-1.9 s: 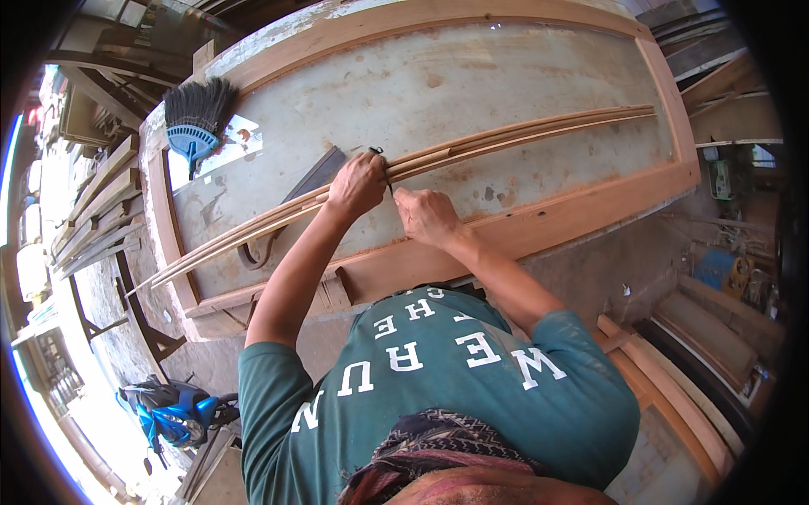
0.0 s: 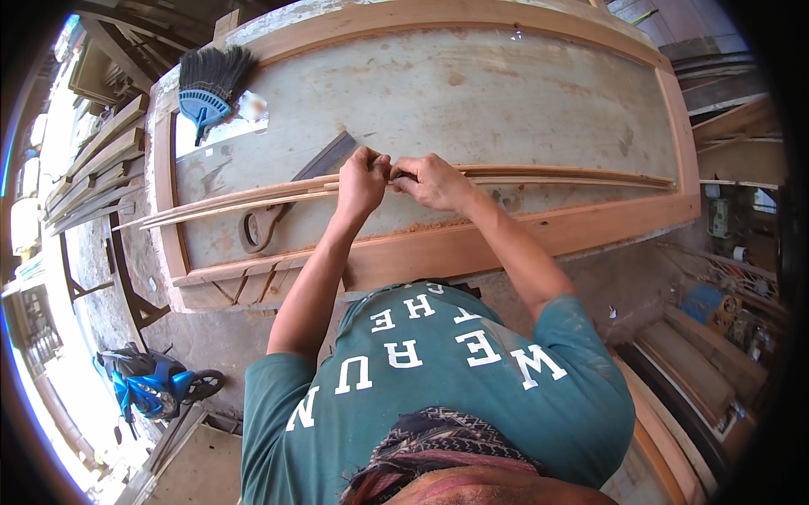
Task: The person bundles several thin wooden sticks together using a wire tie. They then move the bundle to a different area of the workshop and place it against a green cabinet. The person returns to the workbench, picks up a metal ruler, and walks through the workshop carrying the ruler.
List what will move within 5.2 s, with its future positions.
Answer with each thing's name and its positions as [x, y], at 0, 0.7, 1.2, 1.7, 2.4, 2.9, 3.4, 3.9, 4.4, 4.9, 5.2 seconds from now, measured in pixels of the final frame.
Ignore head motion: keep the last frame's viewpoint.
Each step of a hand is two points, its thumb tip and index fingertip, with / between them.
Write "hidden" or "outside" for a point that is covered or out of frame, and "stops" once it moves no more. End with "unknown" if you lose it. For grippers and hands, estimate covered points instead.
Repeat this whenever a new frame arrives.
bundle of thin wooden sticks: [389, 178] [406, 179] [398, 181] [405, 183] [410, 186] [407, 189] [402, 188] [394, 190] [393, 188] [404, 186] [408, 185]
left hand: [385, 157]/[382, 166] [391, 176]/[392, 173] [392, 174]/[389, 181] [392, 181]/[391, 183] [393, 186]/[390, 192] [393, 192]/[388, 197] [388, 194]/[394, 188] [379, 188]/[382, 185] [395, 202]/[398, 201] [402, 189]/[400, 187] [400, 183]/[399, 183]
right hand: [399, 180]/[396, 177] [393, 162]/[393, 163] [403, 178]/[402, 171] [415, 175]/[414, 172] [401, 154]/[406, 162] [396, 155]/[403, 160] [411, 179]/[408, 179] [415, 190]/[408, 187] [405, 172]/[405, 172] [396, 171]/[399, 166] [412, 169]/[410, 156]

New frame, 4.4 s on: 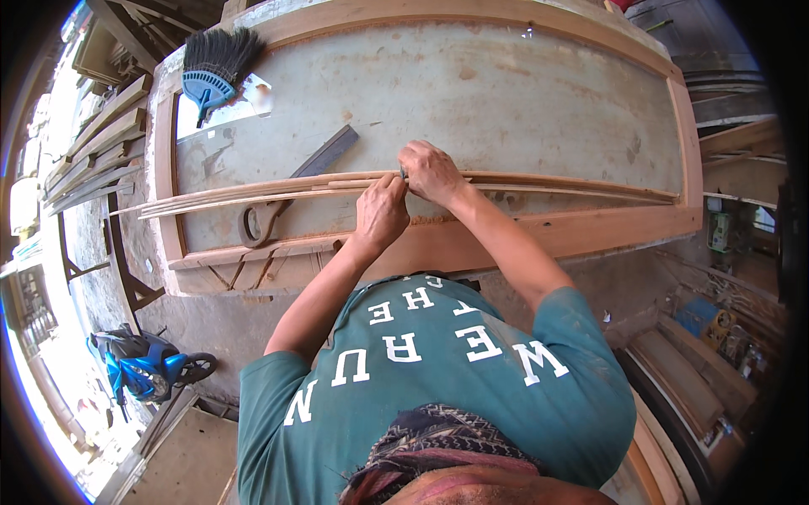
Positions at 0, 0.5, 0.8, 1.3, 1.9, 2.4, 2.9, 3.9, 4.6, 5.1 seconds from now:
bundle of thin wooden sticks: [397, 181] [408, 179] [412, 179] [406, 179] [407, 179] [407, 181] [410, 182] [411, 180] [406, 184] [417, 182]
left hand: [398, 195]/[401, 194] [406, 183]/[404, 180] [404, 176]/[403, 176] [394, 176]/[397, 167] [403, 179]/[404, 170] [401, 171]/[394, 169] [394, 184]/[396, 180] [395, 183]/[398, 178] [407, 179]/[407, 182] [408, 179]/[405, 177]
right hand: [409, 165]/[410, 165] [401, 163]/[404, 159] [417, 163]/[416, 149] [411, 172]/[407, 170] [414, 175]/[413, 170] [417, 176]/[417, 173] [420, 168]/[416, 165] [426, 168]/[418, 168] [413, 186]/[412, 184] [414, 170]/[411, 166]

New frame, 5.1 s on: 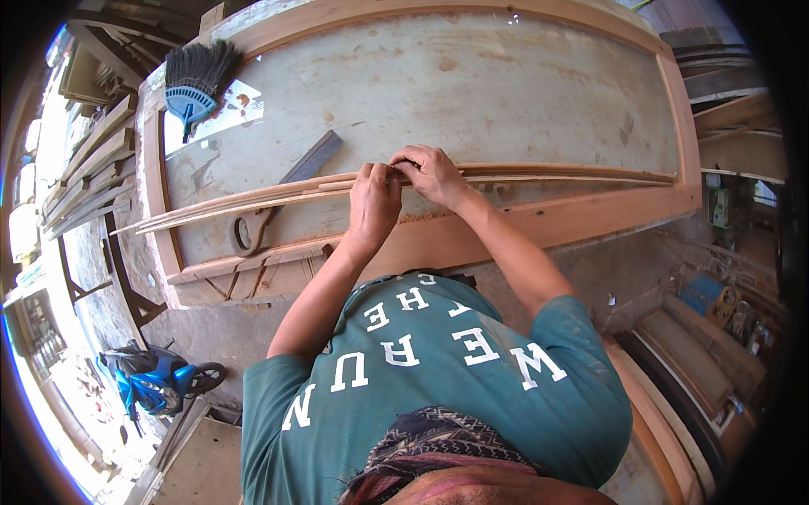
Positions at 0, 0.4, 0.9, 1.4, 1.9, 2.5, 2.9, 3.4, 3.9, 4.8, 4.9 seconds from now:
right hand: [399, 167]/[396, 163] [397, 164]/[395, 160] [398, 174]/[393, 149] [396, 176]/[386, 156] [397, 182]/[395, 177] stops

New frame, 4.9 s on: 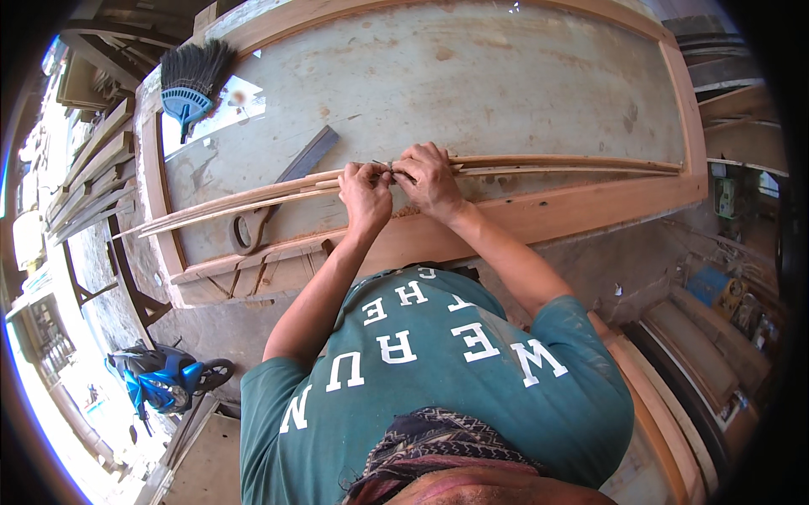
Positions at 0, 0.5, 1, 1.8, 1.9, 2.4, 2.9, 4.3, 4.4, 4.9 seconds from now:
bundle of thin wooden sticks: [392, 174] [389, 175] [386, 174] [389, 164] [390, 164] [333, 133] [338, 193] [671, 347] [672, 340] [679, 336]
dark wire tie: [391, 169] [389, 175] [393, 172] [400, 161] [400, 161] [337, 131] [314, 187] [665, 338] [668, 332] [675, 326]
left hand: [385, 175]/[386, 173] [385, 181]/[384, 179] [383, 195]/[386, 194] [260, 225]/[256, 217] [258, 234]/[254, 227] [274, 220]/[271, 202] [281, 185]/[332, 147] [639, 279]/[641, 270] [644, 273]/[646, 265] [668, 270]/[669, 266]
right hand: [397, 176]/[397, 173] [396, 178]/[397, 173] [400, 168]/[401, 164] [423, 177]/[413, 149] [421, 173]/[409, 147] [373, 140]/[352, 122] [381, 223]/[368, 198] [676, 343]/[677, 350] [676, 339]/[677, 347] [679, 326]/[680, 331]

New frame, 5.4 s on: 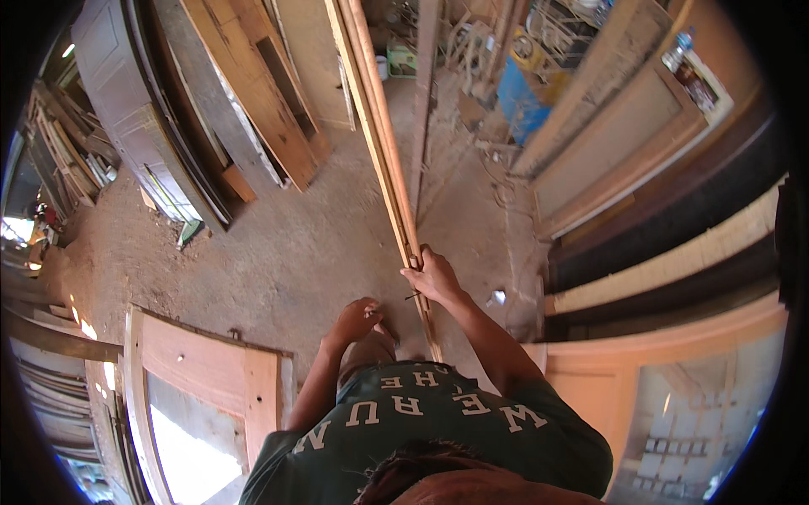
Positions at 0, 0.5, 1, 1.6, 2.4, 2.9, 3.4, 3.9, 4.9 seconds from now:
bundle of thin wooden sticks: [411, 255] [371, 96] [414, 43] [458, 34] [495, 10] [510, 8] [510, 0] outside outside
dark wire tie: [416, 294] [369, 124] [402, 63] [448, 42] [487, 13] [499, 12] [503, 4] outside outside
left hand: [378, 317]/[374, 306] [319, 233]/[313, 227] [340, 180]/[335, 179] [345, 121]/[341, 120] [400, 63]/[397, 65] [420, 53]/[416, 58] [432, 38]/[430, 41] [455, 34]/[452, 37] [498, 33]/[496, 36]
right hand: [403, 270]/[416, 259] [362, 100]/[376, 94] [403, 48]/[417, 45] [444, 40]/[454, 38] [492, 7]/[499, 8] [504, 7]/[509, 10] outside/[508, 2] outside outside

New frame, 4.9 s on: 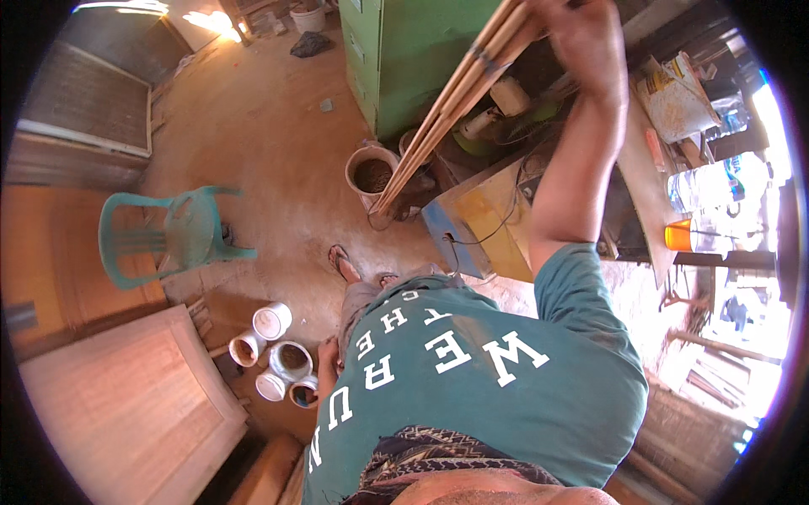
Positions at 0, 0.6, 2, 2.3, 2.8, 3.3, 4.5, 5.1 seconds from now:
bundle of thin wooden sticks: [496, 48] [550, 7] outside outside outside outside outside outside
dark wire tie: [484, 59] [518, 5] outside outside outside outside outside outside
left hand: [337, 336]/[336, 334] [265, 270]/[268, 271] [226, 154]/[229, 155] [213, 136]/[216, 138] [219, 101]/[222, 103] [239, 30]/[241, 32] [268, 19]/[267, 23] [285, 12]/[285, 14]
right hand: outside outside outside outside outside outside outside [285, 116]/[286, 119]

